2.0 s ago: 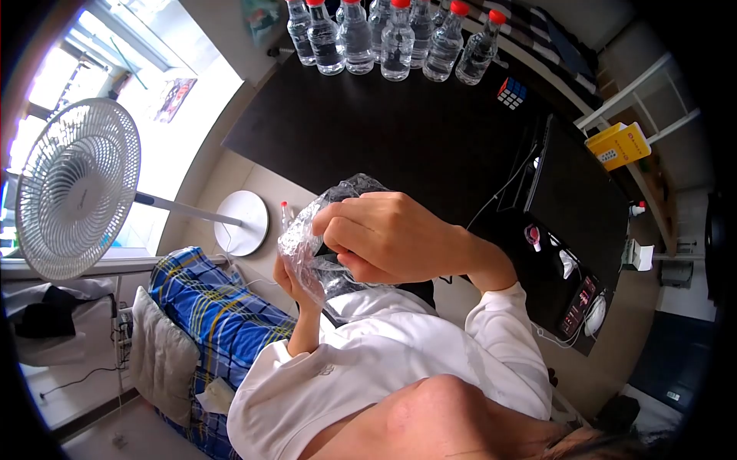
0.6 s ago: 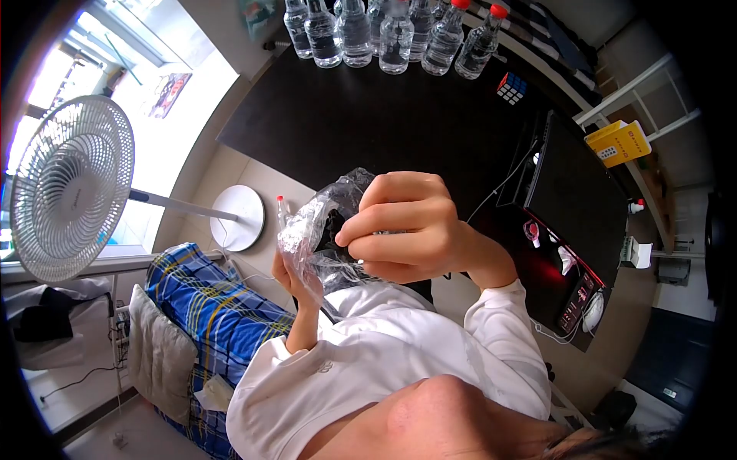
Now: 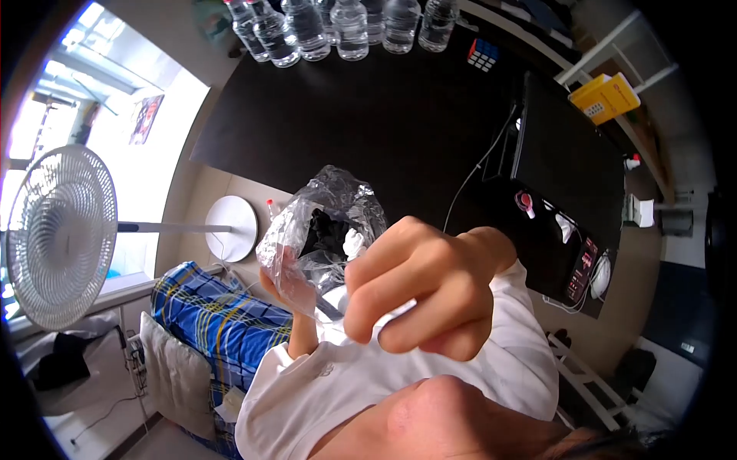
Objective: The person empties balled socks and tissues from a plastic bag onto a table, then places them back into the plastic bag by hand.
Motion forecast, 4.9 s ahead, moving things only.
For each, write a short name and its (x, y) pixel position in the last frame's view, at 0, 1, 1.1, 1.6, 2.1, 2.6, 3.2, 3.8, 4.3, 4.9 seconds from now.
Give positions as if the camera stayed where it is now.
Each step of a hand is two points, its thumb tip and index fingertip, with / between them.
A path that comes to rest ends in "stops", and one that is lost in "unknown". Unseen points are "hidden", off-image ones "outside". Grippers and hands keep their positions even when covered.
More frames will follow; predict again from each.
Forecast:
left hand: (280, 270)/(263, 258) (277, 264)/(273, 251) (278, 265)/(273, 252) (288, 258)/(273, 251) (294, 258)/(277, 248) (295, 261)/(281, 249) (287, 262)/(280, 250) (276, 262)/(287, 249) (275, 264)/(284, 251) (291, 259)/(291, 251)
right hand: (413, 334)/(404, 326) (405, 362)/(439, 322) (402, 361)/(441, 323) (408, 366)/(445, 324) (405, 366)/(442, 326) (399, 345)/(438, 310) (399, 340)/(432, 316) (410, 341)/(450, 315) (403, 351)/(434, 333) (399, 340)/(427, 325)

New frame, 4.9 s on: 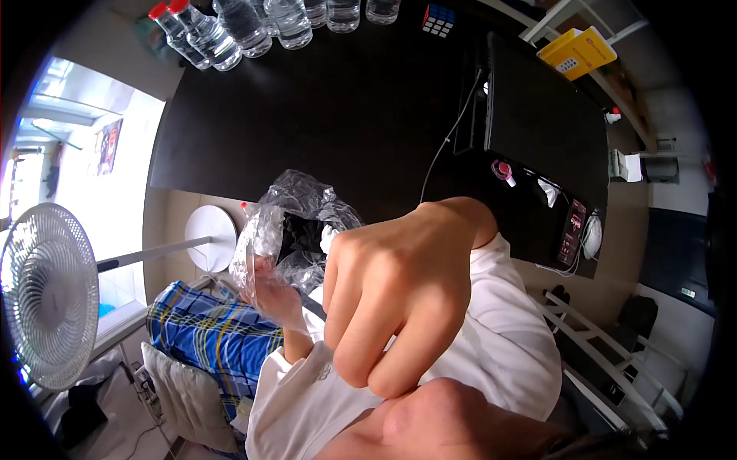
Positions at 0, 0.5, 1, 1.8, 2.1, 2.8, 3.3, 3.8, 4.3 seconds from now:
left hand: (265, 271)/(264, 262) (248, 281)/(260, 265) (251, 279)/(259, 264) (251, 277)/(254, 264) (252, 275)/(254, 263) (256, 278)/(252, 267) (257, 277)/(251, 267) (261, 279)/(252, 270) (268, 277)/(250, 269)
right hand: (370, 373)/(399, 351) (375, 379)/(406, 353) (394, 405)/(407, 343) (389, 396)/(407, 340) (394, 395)/(400, 339) (380, 378)/(397, 332) (391, 372)/(405, 338) (360, 367)/(383, 318) (315, 294)/(312, 287)

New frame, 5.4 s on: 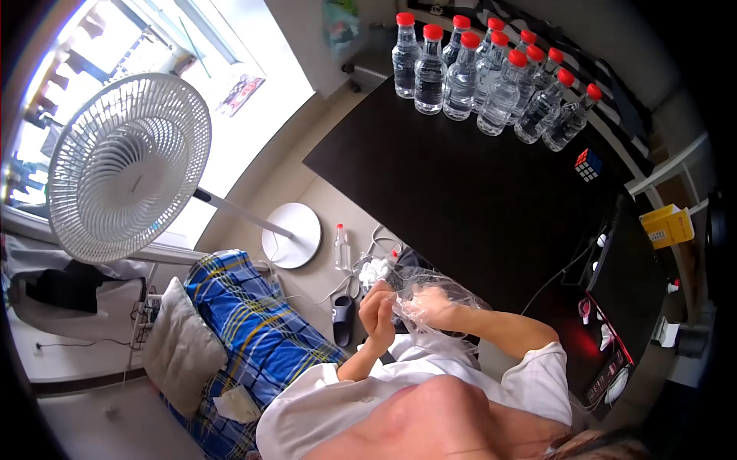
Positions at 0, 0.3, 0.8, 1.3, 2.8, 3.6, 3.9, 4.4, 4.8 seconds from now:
clear plastic bag: (428, 310) (389, 290) (384, 280) (368, 203) (489, 131) (401, 223) (416, 286) (397, 291) (419, 294)
left hand: (388, 299)/(395, 300) (350, 295)/(355, 292) (321, 313)/(333, 291) (351, 301)/(384, 294) outside (268, 270)/(275, 246) (317, 285)/(331, 266) (372, 333)/(337, 284) (384, 310)/(365, 278)
right hand: (414, 313)/(412, 309) (408, 346)/(395, 321) (388, 327)/(391, 323) (386, 305)/(374, 298) (543, 256)/(543, 241) (527, 272)/(533, 253) (459, 291)/(449, 276) (387, 352)/(364, 307) (450, 270)/(449, 239)

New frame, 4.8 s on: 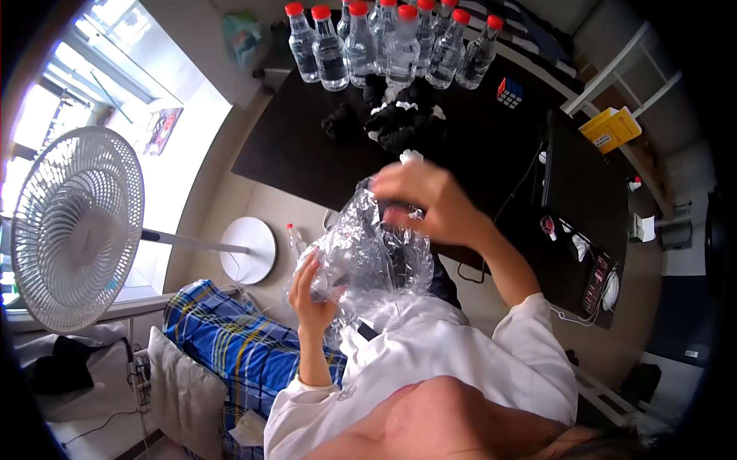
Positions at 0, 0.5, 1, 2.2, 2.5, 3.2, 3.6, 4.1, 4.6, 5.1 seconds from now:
clear plastic bag: (368, 255) (354, 243) (374, 238) (357, 248) (374, 244) (408, 250) (382, 249) (381, 251) (397, 252) (381, 249)
balled black sock: (427, 133) (434, 131) (441, 212) hidden hidden hidden hidden hidden hidden hidden
balled black sock: hidden (418, 129) (404, 249) (382, 268) (378, 271) (394, 275) (386, 281) (377, 277) hidden hidden
balled black sock: hidden hidden hidden hidden (429, 120) (429, 120) (434, 129) (430, 213) hidden hidden
crumpled white tissue: (411, 158) (411, 158) (411, 158) (445, 132) (455, 200) (374, 264) (366, 265) (358, 261) hidden hidden
left hand: (345, 284)/(315, 258) (326, 274)/(298, 248) (351, 272)/(320, 241) (323, 281)/(306, 256) (335, 278)/(320, 252) (366, 280)/(349, 250) (340, 289)/(327, 252) (340, 278)/(327, 253) (347, 280)/(336, 256) (334, 284)/(325, 261)
right hand: (388, 221)/(376, 192) (427, 143)/(429, 120) (436, 248)/(421, 209) (437, 139)/(440, 123) (443, 220)/(438, 174) (469, 191)/(464, 158) (437, 145)/(441, 119) (442, 225)/(429, 189) (432, 213)/(422, 189) (390, 141)/(378, 111)

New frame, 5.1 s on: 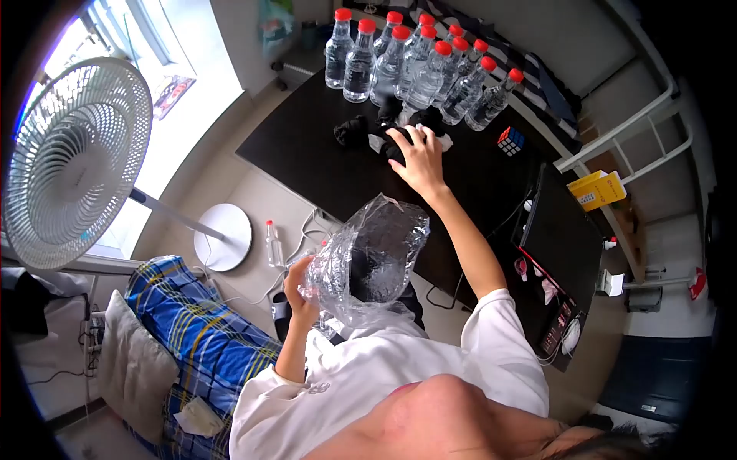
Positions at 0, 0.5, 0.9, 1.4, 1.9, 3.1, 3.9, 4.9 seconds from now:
clear plastic bag: (366, 259) (363, 258) (365, 266) (375, 258) (377, 256) (358, 269) (354, 270) (377, 266)
balled black sock: (395, 151) (443, 187) (423, 264) hidden hidden hidden hidden hidden
balled black sock: (428, 118) (428, 118) (428, 118) (428, 118) (428, 118) (423, 129) (410, 253) hidden
crumpled white tissue: (444, 143) (444, 143) (444, 143) (444, 143) (459, 162) hidden hidden hidden
crumpled white tissue: (412, 133) (412, 133) (412, 133) (423, 146) hidden hidden hidden hidden
crumpled white tissue: (405, 116) (405, 116) (405, 116) (405, 116) (405, 116) (405, 116) (405, 116) (433, 169)
right hand: (394, 161)/(391, 130) (440, 209)/(430, 171) (422, 292)/(392, 270) (427, 171)/(426, 142) (453, 165)/(450, 158) (412, 140)/(422, 121) (420, 274)/(410, 236) (436, 181)/(437, 165)

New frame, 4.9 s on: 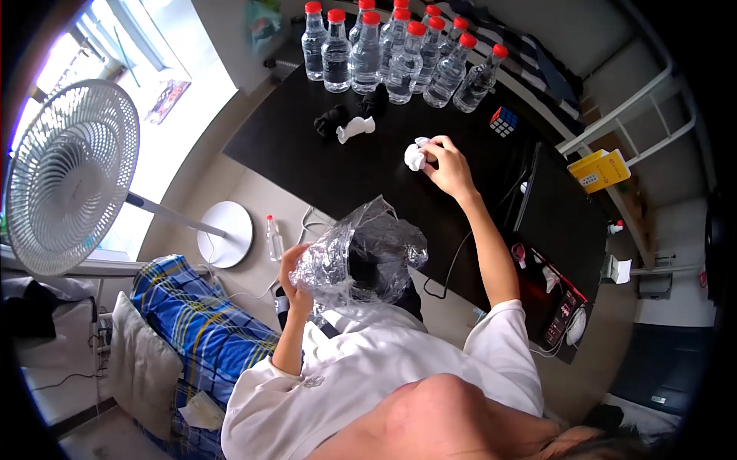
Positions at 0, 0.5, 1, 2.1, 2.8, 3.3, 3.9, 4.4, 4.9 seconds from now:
clear plastic bag: (359, 255) (335, 257) (324, 261) (345, 256) (332, 260) (303, 264) (291, 247) (289, 255) (309, 234)
balled black sock: (332, 122) (332, 122) (332, 122) (360, 271) hidden hidden hidden hidden hidden
balled black sock: (374, 101) (374, 101) (374, 101) (374, 101) (367, 117) (354, 239) hidden hidden hidden
crumpled white tissue: (356, 129) (356, 129) (356, 129) (431, 251) hidden hidden hidden hidden hidden
crumpled white tissue: (419, 154) (359, 255) (306, 273) (332, 277) hidden hidden hidden hidden hidden
left hand: (304, 273)/(302, 247) (294, 272)/(292, 249) (273, 279)/(276, 254) (293, 274)/(287, 247) (278, 285)/(281, 252) (259, 277)/(264, 253) (257, 266)/(254, 247) (293, 288)/(289, 264) (344, 286)/(346, 266)
right hand: (423, 166)/(422, 149) (391, 259)/(388, 237) (355, 230)/(336, 206) (403, 264)/(403, 246) (379, 119)/(363, 99) (364, 240)/(325, 216) (325, 269)/(326, 266) (306, 300)/(307, 295) (328, 288)/(319, 291)

